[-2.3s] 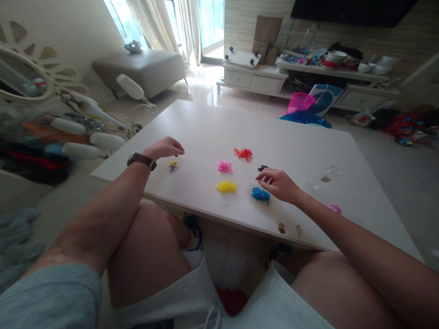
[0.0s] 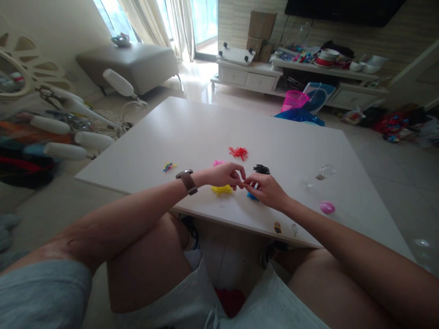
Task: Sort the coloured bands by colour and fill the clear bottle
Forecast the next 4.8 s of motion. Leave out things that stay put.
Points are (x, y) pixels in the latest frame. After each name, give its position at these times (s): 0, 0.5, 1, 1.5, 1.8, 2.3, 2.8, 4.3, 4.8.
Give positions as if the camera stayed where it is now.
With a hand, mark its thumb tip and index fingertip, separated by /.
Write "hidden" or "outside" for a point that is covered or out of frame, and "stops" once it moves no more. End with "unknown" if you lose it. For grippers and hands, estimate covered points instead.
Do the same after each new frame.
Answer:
yellow rubber band: (243, 184) (244, 181) (247, 176) (229, 179) (218, 183) hidden hidden hidden hidden
left hand: (245, 186)/(244, 184) (243, 184)/(243, 184) (240, 178)/(240, 179) (227, 179)/(228, 179) (215, 181)/(217, 182) (202, 155)/(200, 158) (215, 177)/(218, 176) (175, 164)/(175, 160) (175, 161)/(173, 155)
right hand: (245, 186)/(244, 189) (248, 181)/(247, 184) (253, 177)/(253, 181) (257, 175)/(256, 178) (259, 176)/(258, 179) (258, 179)/(257, 182) (258, 181)/(257, 183) (258, 183)/(257, 186) (257, 184)/(257, 187)

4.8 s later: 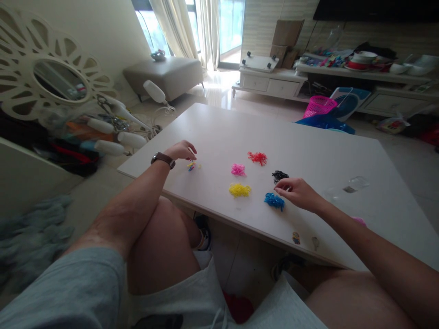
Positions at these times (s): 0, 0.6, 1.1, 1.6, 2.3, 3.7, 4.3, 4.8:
black rubber band: hidden hidden (229, 170) (267, 183) (271, 183) (271, 187) (288, 180) hidden
pink rubber band: hidden hidden hidden (268, 181) (271, 181) (267, 184) (262, 174) (243, 165)
left hand: (198, 161)/(196, 156) (199, 161)/(199, 155) (232, 168)/(234, 163) (269, 184)/(269, 179) (271, 184)/(274, 181) (270, 188)/(271, 185) (265, 178)/(265, 175) (246, 166)/(246, 161)
right hand: (276, 190)/(275, 193) (276, 191)/(274, 194) (271, 191)/(269, 194) (268, 189)/(268, 188) (273, 185)/(272, 189) (277, 189)/(276, 194) (290, 178)/(289, 180) (290, 179)/(290, 182)

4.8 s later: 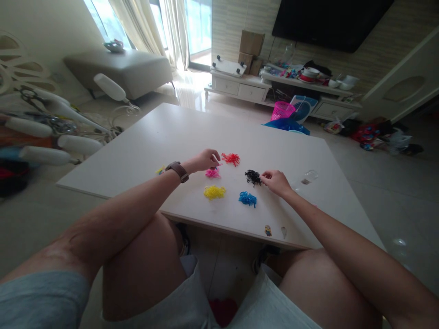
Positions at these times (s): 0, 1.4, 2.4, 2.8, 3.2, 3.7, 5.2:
left hand: (220, 167)/(219, 163) (217, 170)/(218, 167) (209, 157)/(206, 156) (189, 152)/(187, 151) (170, 166)/(168, 161) (166, 170)/(165, 166) unknown
right hand: (261, 177)/(261, 180) (250, 183)/(250, 186) (258, 192)/(265, 196) (256, 202)/(268, 204) (254, 198)/(268, 197) (255, 198)/(269, 197) (257, 201)/(266, 201)

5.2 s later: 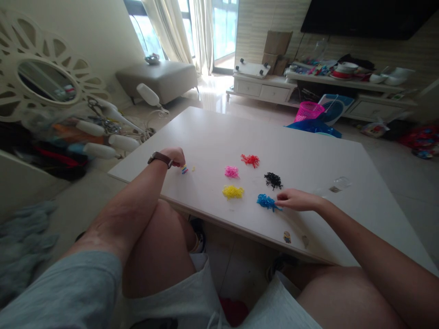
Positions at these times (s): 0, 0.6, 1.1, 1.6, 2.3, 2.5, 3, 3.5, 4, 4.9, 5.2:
yellow rubber band: hidden (222, 172) (234, 186) (236, 187) hidden hidden hidden hidden hidden hidden hidden
pink rubber band: hidden hidden hidden hidden (206, 180) (207, 178) (230, 169) hidden hidden hidden hidden
yellow rubber band: hidden hidden hidden hidden hidden hidden hidden (185, 168) (184, 167) (220, 168) (248, 177)
blue rubber band: hidden hidden hidden hidden hidden hidden hidden (184, 172) (185, 170) (220, 168) (249, 177)
right hand: (276, 205)/(286, 207) (267, 198)/(274, 202) (268, 198)/(273, 202) (270, 197)/(274, 201) (271, 197)/(274, 201) (270, 198)/(274, 202) (270, 197)/(274, 202) (271, 197)/(275, 202) (270, 198)/(274, 203) (269, 196)/(273, 201) (264, 190)/(266, 193)

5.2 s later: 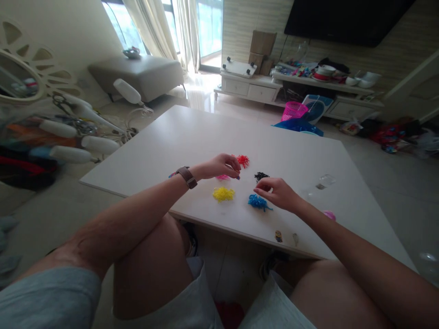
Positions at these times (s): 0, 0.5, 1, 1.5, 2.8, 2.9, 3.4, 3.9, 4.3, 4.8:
yellow rubber band: (239, 178) (253, 184) (229, 188) (229, 189) (228, 191) (228, 191) hidden hidden hidden hidden
blue rubber band: (239, 178) (255, 186) (262, 184) (260, 186) (269, 203) (268, 203) (268, 202) hidden hidden hidden
left hand: (240, 176)/(240, 172) (253, 185)/(251, 179) (228, 188)/(228, 187) stops
right hand: (255, 190)/(257, 194) (256, 186)/(258, 191) (262, 183)/(263, 188) (261, 188)/(263, 192) (273, 207)/(273, 207) (272, 205)/(272, 205) (272, 203)/(271, 203) (270, 200)/(267, 200) (256, 198)/(250, 194) (254, 200)/(253, 202)

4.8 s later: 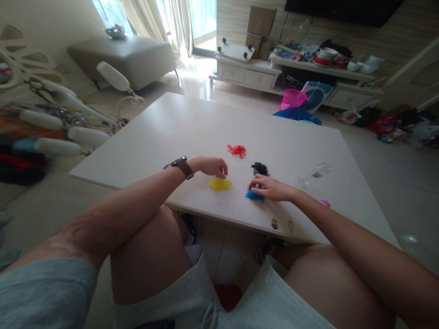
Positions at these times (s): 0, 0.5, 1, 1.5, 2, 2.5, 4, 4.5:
red rubber band: hidden hidden (167, 167) (165, 166) (167, 164) (207, 158) (237, 159) hidden
left hand: (225, 178)/(226, 177) (222, 172)/(223, 171) (183, 156)/(180, 153) (170, 169)/(169, 163) (170, 164)/(171, 162) (206, 158)/(208, 157) (230, 164)/(239, 163) (219, 159)/(227, 163)
right hand: (251, 190)/(249, 192) (253, 186)/(251, 188) (257, 180)/(256, 183) (257, 182)/(257, 185) stops

